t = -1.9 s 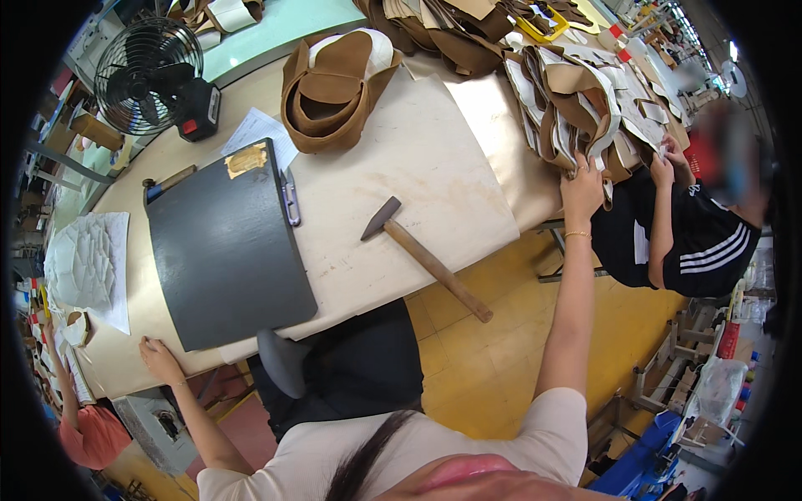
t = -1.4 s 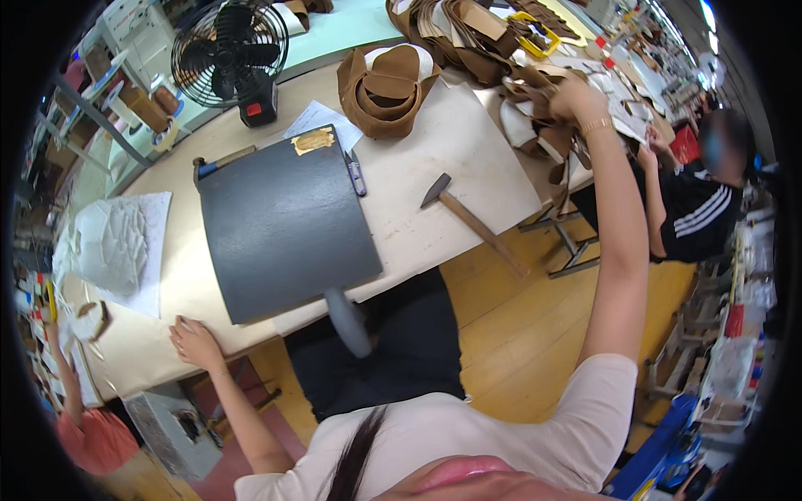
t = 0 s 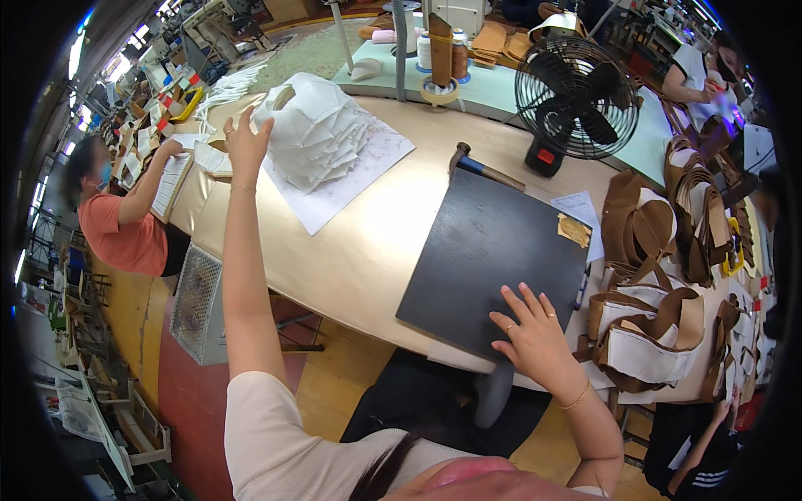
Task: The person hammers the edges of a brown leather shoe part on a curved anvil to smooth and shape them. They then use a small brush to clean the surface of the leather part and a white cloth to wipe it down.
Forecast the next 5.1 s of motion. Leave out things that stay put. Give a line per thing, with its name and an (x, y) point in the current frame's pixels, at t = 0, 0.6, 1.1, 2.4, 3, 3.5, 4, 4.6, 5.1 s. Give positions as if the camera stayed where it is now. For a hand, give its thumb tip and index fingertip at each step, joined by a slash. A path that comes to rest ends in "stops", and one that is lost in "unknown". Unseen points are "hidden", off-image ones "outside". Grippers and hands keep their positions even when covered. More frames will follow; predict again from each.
small white stiffener piece: hidden hidden hidden (241, 142) (245, 205) (295, 235) (209, 252) (178, 261) (183, 260)
small white stiffener piece: hidden hidden hidden (263, 154) (287, 210) (405, 227) (413, 268) (422, 277) (420, 280)
left hand: (272, 120)/(250, 106) (285, 125)/(276, 112) (291, 145)/(284, 122) (252, 157)/(236, 127) (256, 204)/(271, 192) (295, 231)/(303, 222) (208, 248)/(200, 241) (167, 264)/(165, 258) (181, 264)/(174, 262)
right hand: (498, 345)/(496, 317) (357, 200)/(338, 167) (324, 145)/(302, 113) (335, 146)/(315, 113) (312, 178)/(315, 135) (417, 222)/(420, 225) (422, 251)/(420, 246) (433, 261)/(434, 257) (432, 263)/(434, 260)

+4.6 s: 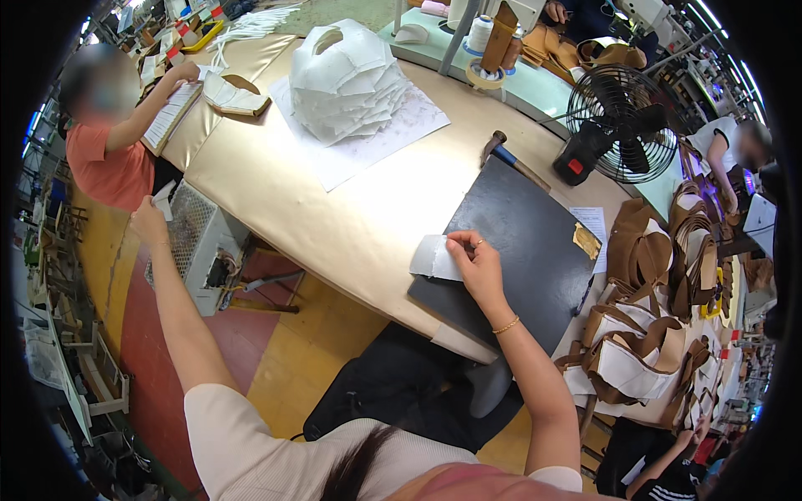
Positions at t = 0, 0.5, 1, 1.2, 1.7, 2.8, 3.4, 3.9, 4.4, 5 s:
small white stiffener piece: (163, 200) (168, 200) (188, 216) (181, 216) (191, 212) (184, 213) stops
small white stiffener piece: (435, 257) (434, 260) (436, 260) (432, 251) (439, 252) (428, 250) (433, 236) (428, 246) (180, 244) (150, 260)
left hand: (149, 203)/(148, 196) (164, 205)/(156, 202) (185, 228)/(175, 215) (176, 225)/(167, 212) (187, 209)/(180, 206) (410, 247)/(389, 236) (428, 255)/(403, 218) (418, 254)/(411, 229) (168, 240)/(162, 229) (144, 256)/(137, 247)
right hand: (450, 242)/(450, 239) (448, 244)/(449, 242) (450, 245)/(451, 242) (452, 239)/(452, 234) (459, 241)/(460, 237) (439, 248)/(455, 224) (440, 251)/(442, 237) (448, 252)/(435, 266) (449, 247)/(431, 258) (442, 243)/(427, 254)

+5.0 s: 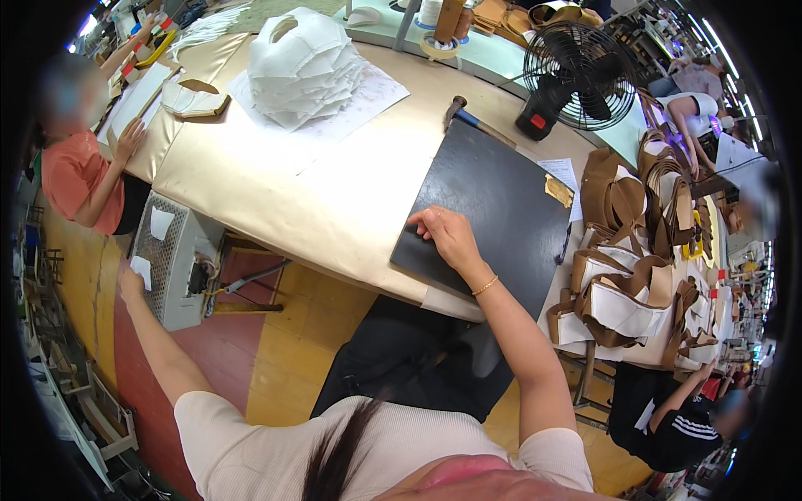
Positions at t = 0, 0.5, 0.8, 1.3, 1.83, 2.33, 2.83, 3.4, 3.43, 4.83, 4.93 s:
wooden-handled hammer: (588, 366) (588, 366) (588, 366) (588, 366) (589, 360) (589, 355) (610, 373) (686, 297) (681, 290) (741, 351) (726, 322)
small white stiffener piece: (142, 271) (158, 263) stops
brown shoe upper with white lining: hidden hidden hidden hidden (636, 319) (658, 310) (650, 185) (616, 233) (614, 240) (416, 64) (481, 90)
brown shoe upper with white lining: hidden hidden hidden hidden hidden (666, 314) (643, 161) (605, 246) (602, 254) (701, 307) (664, 295)
left hand: (135, 273)/(128, 264) (136, 268)/(130, 263) (152, 259)/(139, 248) (247, 185)/(251, 163) (619, 293)/(631, 285) (695, 291)/(680, 282) unknown
right hand: (424, 208)/(411, 223) (412, 214)/(410, 221) (412, 218)/(416, 225) (428, 252)/(430, 243) (584, 354)/(592, 350) (580, 368)/(590, 361) (617, 398)/(624, 386) (616, 310)/(625, 310) (615, 298)/(623, 300) (736, 322)/(736, 328) (709, 309)/(711, 313)

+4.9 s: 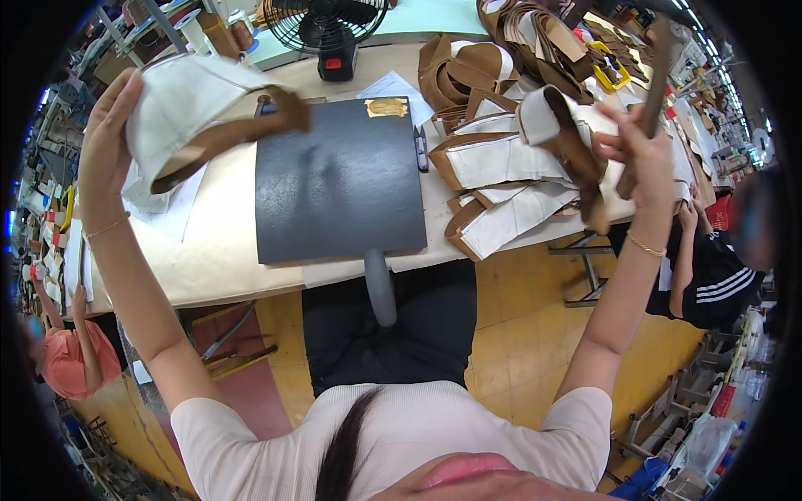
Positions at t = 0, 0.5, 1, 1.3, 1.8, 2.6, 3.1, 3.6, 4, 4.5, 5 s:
wooden-handled hammer: (650, 110) (419, 103) (512, 82) (520, 82) (429, 103) (423, 179) (421, 169) (414, 154) (422, 147) (417, 148) (412, 157)
brown shoe upper with white lining: (194, 110) (283, 208) (356, 235) (364, 241) (337, 200) (359, 207) (360, 203) (358, 207) (359, 206) (355, 202) (350, 201)
brown shoe upper with white lining: (560, 132) (544, 117) stops
left hand: (129, 85)/(144, 74) (251, 135)/(264, 145) (283, 246)/(268, 237) (283, 265)/(276, 249) (283, 203)/(278, 203) (394, 162)/(395, 153) (394, 157)/(398, 151) (395, 161)/(397, 155) (394, 161)/(397, 155) (388, 159)/(391, 155) (384, 160)/(384, 157)
right hand: (620, 110)/(628, 115) (396, 201)/(367, 168) (476, 185)/(470, 179) (481, 189)/(479, 185) (434, 140)/(439, 125) (426, 201)/(433, 170) (426, 189)/(432, 160) (422, 171)/(424, 145) (422, 170)/(425, 141) (417, 171)/(421, 141) (415, 178)/(419, 150)

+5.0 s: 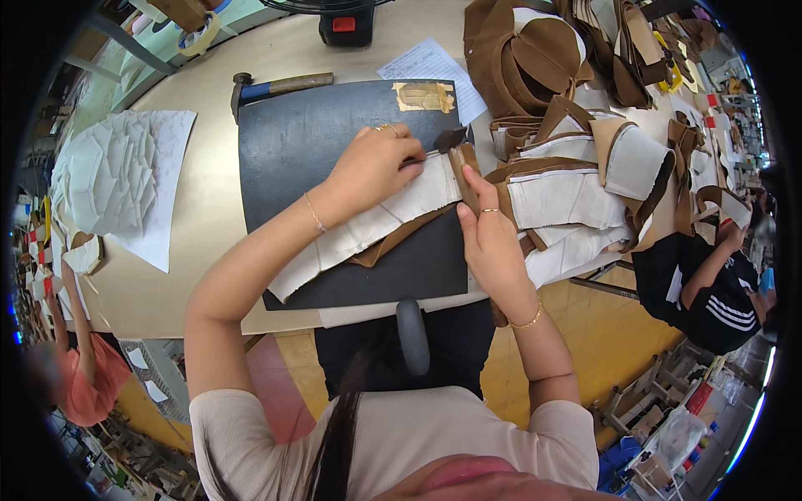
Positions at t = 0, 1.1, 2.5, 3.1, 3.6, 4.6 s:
wooden-handled hammer: (471, 200) (469, 192) (434, 211) (453, 199) (433, 213) (431, 212)
left hand: (418, 168)/(418, 162) (412, 176)/(409, 169) (390, 180)/(387, 174) (384, 186)/(381, 183) (377, 187)/(378, 181) (373, 190)/(370, 185)
right hand: (463, 209)/(471, 170) (453, 212)/(463, 167) (431, 226)/(435, 181) (436, 221)/(441, 177) (431, 227)/(435, 184) (424, 223)/(438, 174)

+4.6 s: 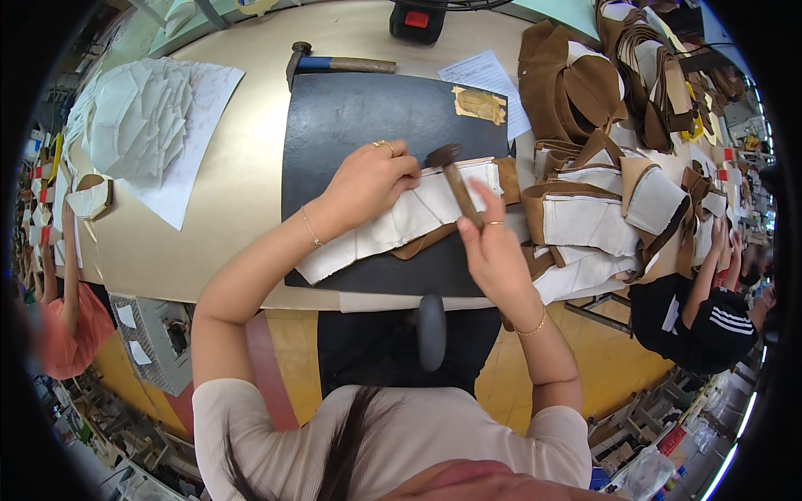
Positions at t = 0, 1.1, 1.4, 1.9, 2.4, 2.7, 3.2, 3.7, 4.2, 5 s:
wooden-handled hammer: (470, 210) (498, 208) (492, 210) (492, 208) (481, 216) (493, 207) (473, 221) (469, 212) (477, 215) (451, 224)
brown shoe upper with white lining: (401, 222) (425, 218) (427, 221) (428, 221) (431, 221) (433, 218) (431, 222) (428, 223) (424, 221) (420, 230)
left hand: (414, 180)/(411, 176) (438, 183)/(436, 175) (437, 186)/(436, 178) (425, 190)/(426, 183) (424, 191)/(423, 185) (418, 198)/(419, 190) (415, 196)/(414, 186) (403, 205)/(412, 188) (398, 210)/(404, 194) (391, 212)/(397, 200)
right hand: (463, 220)/(482, 176) (491, 207)/(486, 167) (487, 206)/(484, 163) (483, 207)/(480, 164) (474, 213)/(468, 172) (480, 208)/(478, 165) (469, 222)/(456, 181) (463, 214)/(453, 166) (457, 217)/(452, 170) (446, 223)/(431, 180)

